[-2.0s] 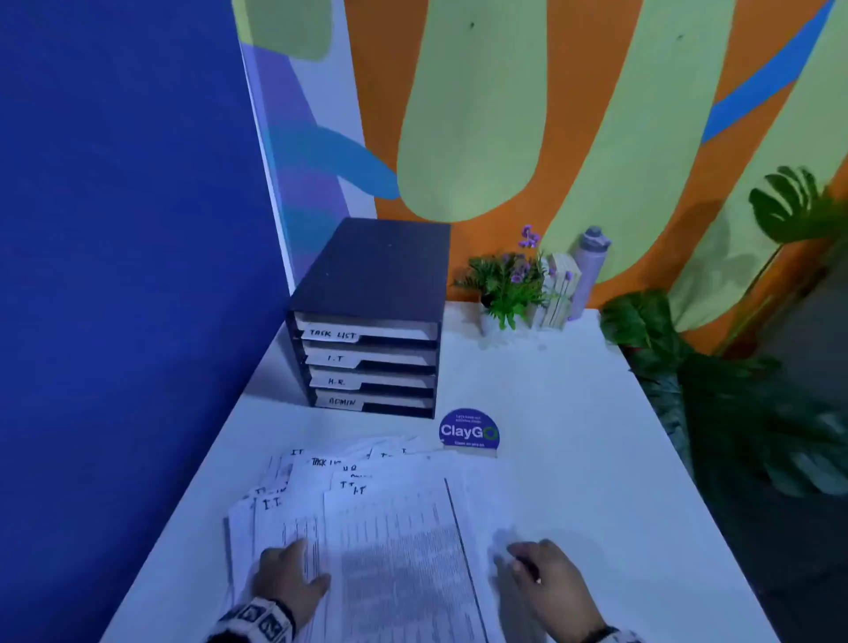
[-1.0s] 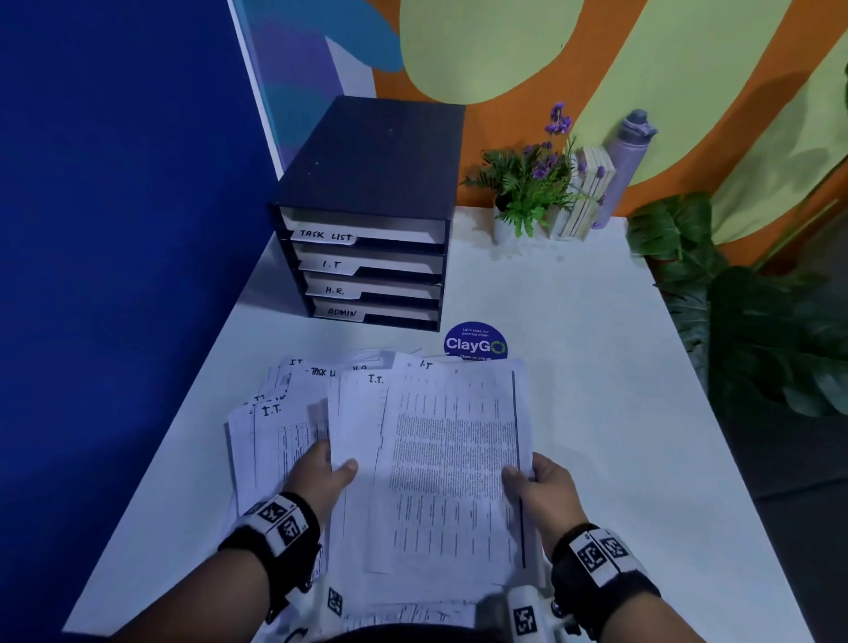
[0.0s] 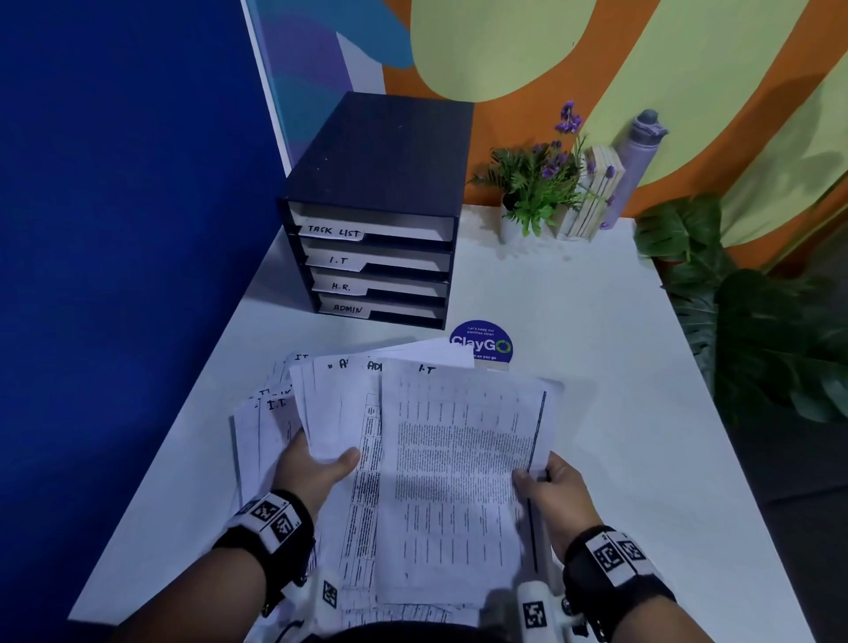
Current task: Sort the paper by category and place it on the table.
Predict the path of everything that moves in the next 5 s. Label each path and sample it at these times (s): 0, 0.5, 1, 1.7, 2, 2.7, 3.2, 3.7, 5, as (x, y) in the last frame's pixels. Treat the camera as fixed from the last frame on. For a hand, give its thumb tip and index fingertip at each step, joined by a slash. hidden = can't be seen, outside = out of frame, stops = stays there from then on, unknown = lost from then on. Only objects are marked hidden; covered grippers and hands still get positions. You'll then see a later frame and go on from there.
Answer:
I.T. sheet with black margin line: (460, 480) (467, 471) (464, 445) (455, 409) (566, 382) (631, 340) (634, 330) stops
bunch of ADMIN sheets: (351, 464) (347, 472) (362, 464) (399, 291) (445, 398) (450, 400) (453, 405) (450, 465) (407, 389)
left hand: (356, 450)/(336, 427) (335, 451)/(316, 397) (369, 421)/(375, 417) (393, 373)/(393, 375) (399, 390)/(409, 374) (400, 401)/(414, 365) (402, 406)/(379, 338) (362, 424)/(344, 396) (325, 337)/(333, 339)
right hand: (516, 476)/(515, 464) (524, 481)/(518, 457) (528, 434)/(528, 438) (511, 423)/(526, 393) (629, 418)/(646, 383) (606, 375)/(598, 358) (530, 360)/(533, 353) (519, 437)/(511, 425) (485, 381)/(523, 325)

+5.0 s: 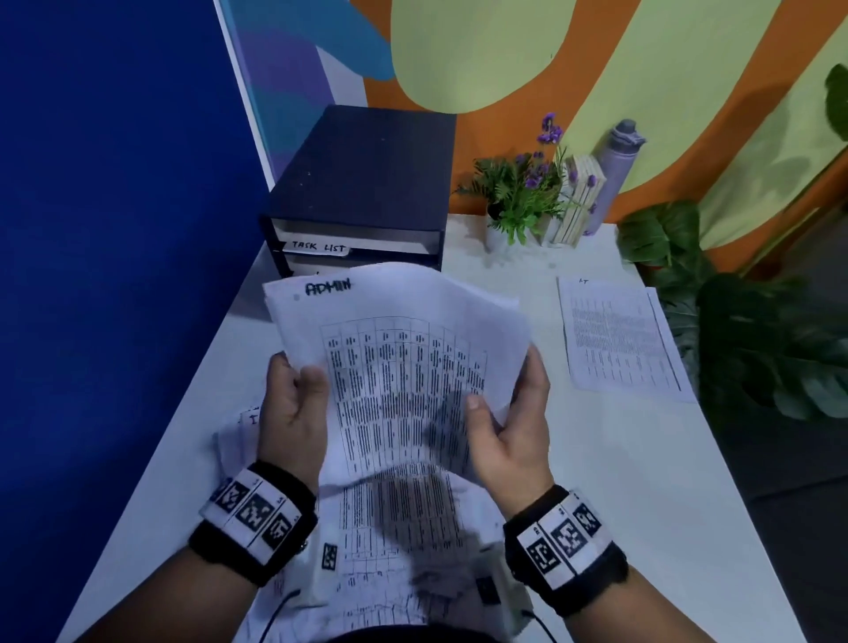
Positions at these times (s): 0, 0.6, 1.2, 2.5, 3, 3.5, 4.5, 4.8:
bunch of ADMIN sheets: (398, 411) (477, 371) (513, 328) stops
H.R. printed sheet: hidden (373, 474) (373, 474) (373, 474) (385, 489) (411, 478) (430, 472) (544, 494)
ADMIN printed sheet: hidden hidden hidden hidden hidden (322, 489) (356, 489) (409, 496)
I.T. sheet with faint text: hidden hidden hidden hidden (378, 367) (295, 463) (327, 439) (335, 418)
left hand: (311, 360)/(321, 362) (375, 437)/(370, 403) (365, 500)/(344, 437) (300, 489)/(264, 470) (318, 500)/(319, 486) (301, 494)/(295, 484) (354, 488)/(341, 483) (349, 489)/(341, 460)
right hand: (476, 398)/(512, 342) (549, 421)/(553, 401) (571, 355)/(578, 338) (427, 461)/(432, 449) (440, 466)/(477, 440) (474, 464)/(478, 474) (507, 466)/(505, 472) (599, 503)/(605, 479)

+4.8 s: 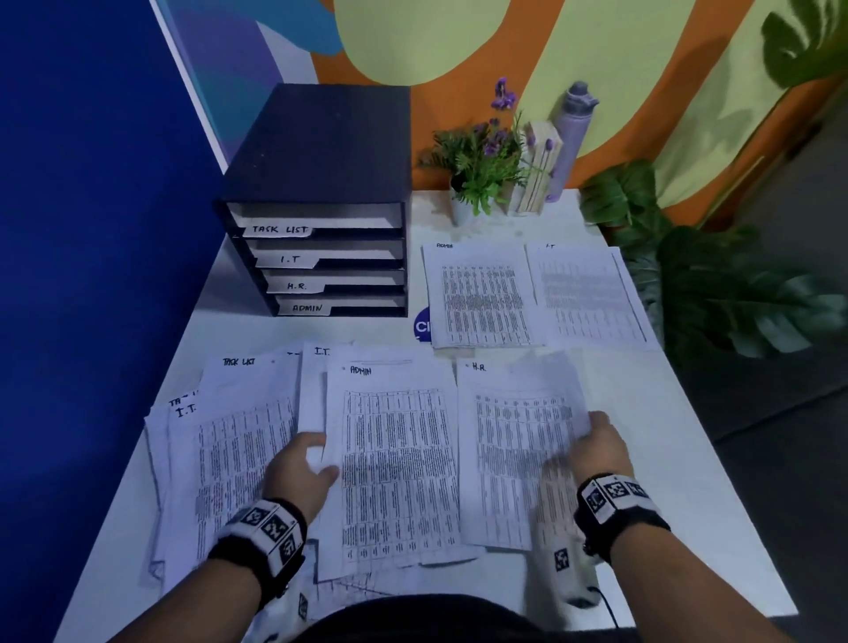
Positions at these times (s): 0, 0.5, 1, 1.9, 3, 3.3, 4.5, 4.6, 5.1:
H.R. printed sheet: (523, 448) (579, 446) (664, 437) stops
ADMIN printed sheet: (395, 464) (411, 426) (449, 399) (510, 435) (522, 434) (522, 434) (497, 433) (493, 434) (506, 402)
I.T. sheet with faint text: (314, 398) (328, 365) (349, 343) (409, 290) (592, 295) stops
left hand: (335, 464)/(324, 437) (344, 425)/(339, 405) (379, 402)/(368, 399) (376, 353)/(399, 325) (490, 479)/(500, 430) (466, 447)/(476, 402) (354, 465)/(333, 404) stops
right hand: (576, 451)/(580, 429) (557, 469)/(550, 431) (545, 410)/(540, 412) (547, 457)/(527, 413) (637, 338)/(652, 322) (590, 335)/(598, 318) (518, 450)/(533, 389) (524, 436)/(548, 388) (549, 395)/(547, 390)

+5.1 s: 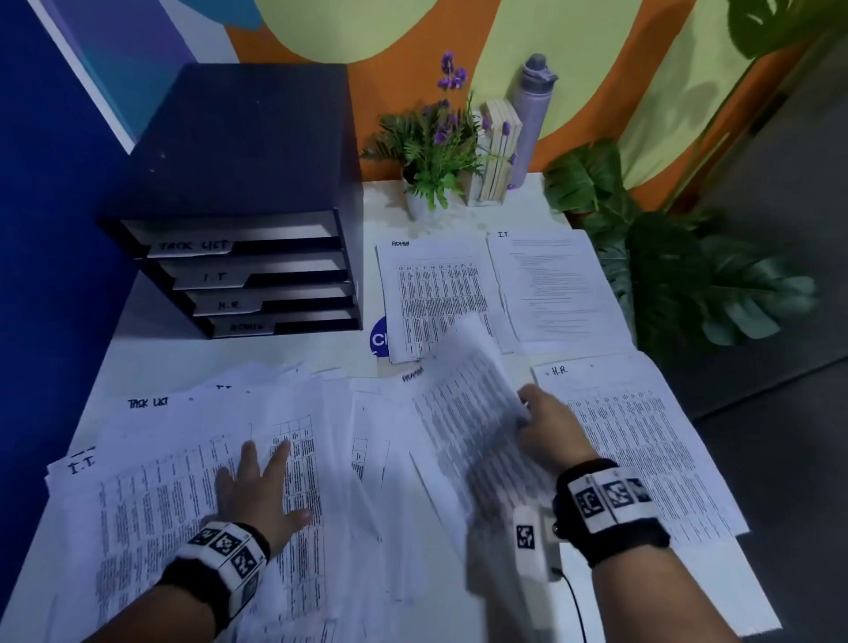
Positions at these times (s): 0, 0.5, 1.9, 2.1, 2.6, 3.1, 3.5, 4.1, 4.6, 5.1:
ADMIN printed sheet: (470, 431) (448, 299) (436, 298) stops
I.T. sheet with table: (146, 528) (146, 528) (227, 543) (245, 556) (316, 521) (326, 515) (323, 520) (333, 529) (365, 506) (384, 471)
TASK LIST printed sheet: (285, 491) (285, 491) (285, 491) (285, 491) (285, 491) (216, 510) (249, 524) (257, 529) (260, 511) (281, 463)
left hand: (306, 509)/(281, 440) (308, 513)/(281, 441) (177, 574)/(100, 529) (210, 593)/(160, 524) (156, 571)/(86, 529) (189, 592)/(127, 542) (217, 565)/(209, 532) (237, 534)/(237, 530) (227, 521)/(177, 495) (277, 494)/(253, 476)
right hand: (517, 416)/(515, 410) (500, 302)/(510, 273) (315, 545)/(331, 540) (310, 530)/(329, 517) (373, 514)/(378, 524) (384, 511)/(384, 529) (384, 525)/(385, 531) (402, 546)/(403, 548) (436, 518)/(435, 528) (461, 496)/(455, 490)

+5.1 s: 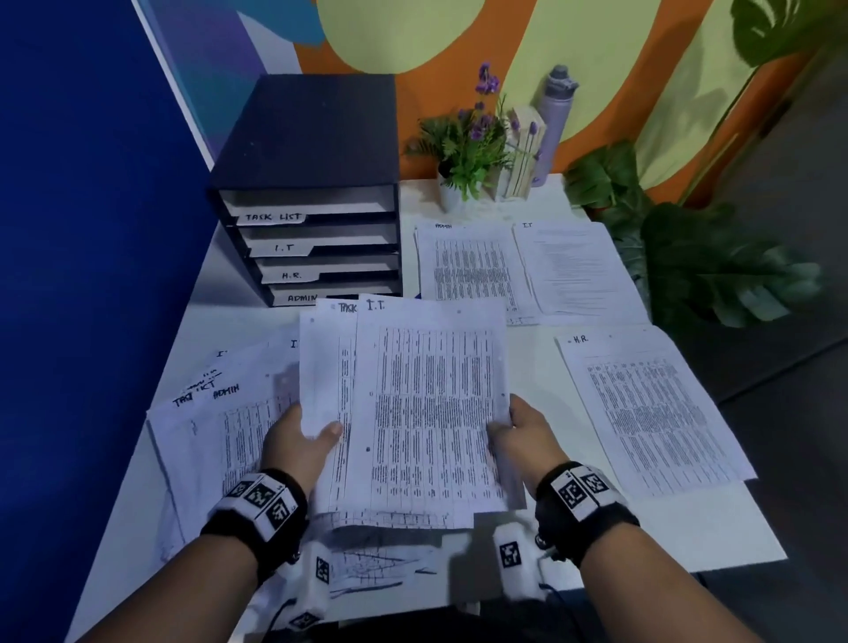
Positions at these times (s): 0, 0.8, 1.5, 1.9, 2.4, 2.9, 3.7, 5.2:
I.T. sheet with table: (431, 404) (499, 313) (579, 270) stops
TASK LIST printed sheet: (338, 404) (455, 317) (477, 321) (467, 336) (484, 362) (509, 414) (521, 485) (504, 389)
H.R. printed sheet: (310, 391) (390, 307) (393, 308) (381, 311) (406, 335) (394, 372) (518, 376) (597, 409)
left hand: (341, 420)/(317, 409) (418, 348)/(405, 340) (419, 355)/(409, 347) (415, 362)/(402, 355) (423, 376)/(406, 368) (344, 370)/(339, 376) (452, 364)/(450, 350) (549, 469)/(552, 420)
right hand: (497, 428)/(491, 423) (581, 355)/(584, 336) (641, 302)/(634, 287) (606, 389)/(586, 366) (537, 352)/(537, 338) (571, 412)/(562, 351) (590, 353)/(589, 326) (666, 403)/(683, 392)

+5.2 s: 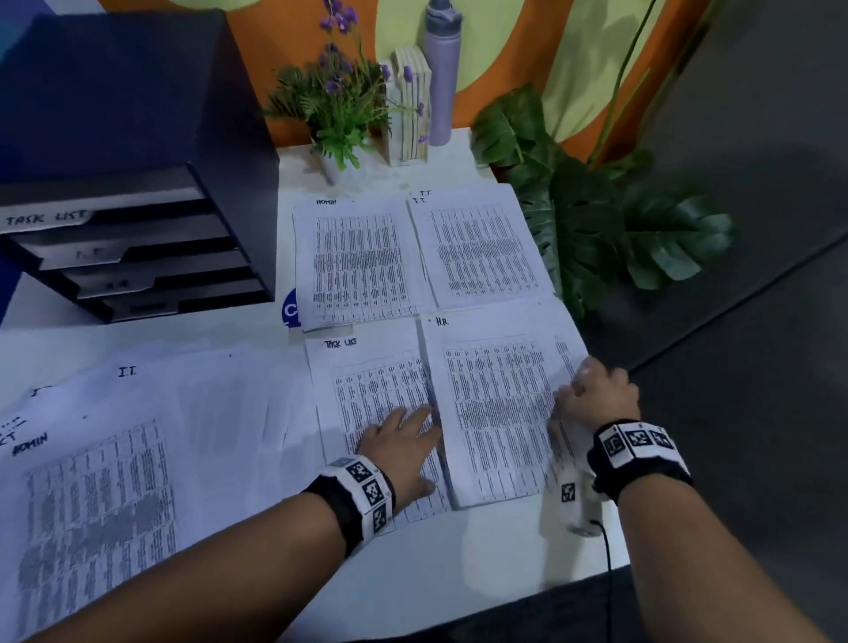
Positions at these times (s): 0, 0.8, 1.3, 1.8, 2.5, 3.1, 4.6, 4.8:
TASK LIST printed sheet: (371, 404) (351, 425) (371, 425) (374, 422) (372, 420) (370, 427) stops
H.R. printed sheet: (493, 404) (474, 424) (494, 431) (503, 418) (511, 396) (517, 391) stops
ADMIN and I.T. sheets: (93, 517) (93, 517) (93, 517) (93, 517) (93, 517) (93, 517) (171, 510) (178, 501)
left hand: (433, 485)/(441, 425) (379, 484)/(365, 408) (402, 475)/(398, 407) (399, 465)/(391, 402) (390, 461)/(379, 398) (323, 442)/(316, 385) (63, 529)/(56, 528) (78, 529)/(77, 525)
right hand: (565, 390)/(584, 375) (539, 410)/(573, 353) (577, 410)/(590, 357) (579, 405)/(600, 355) (543, 402)/(535, 361) (450, 396)/(447, 378) (233, 471)/(239, 481) (229, 462)/(250, 469)

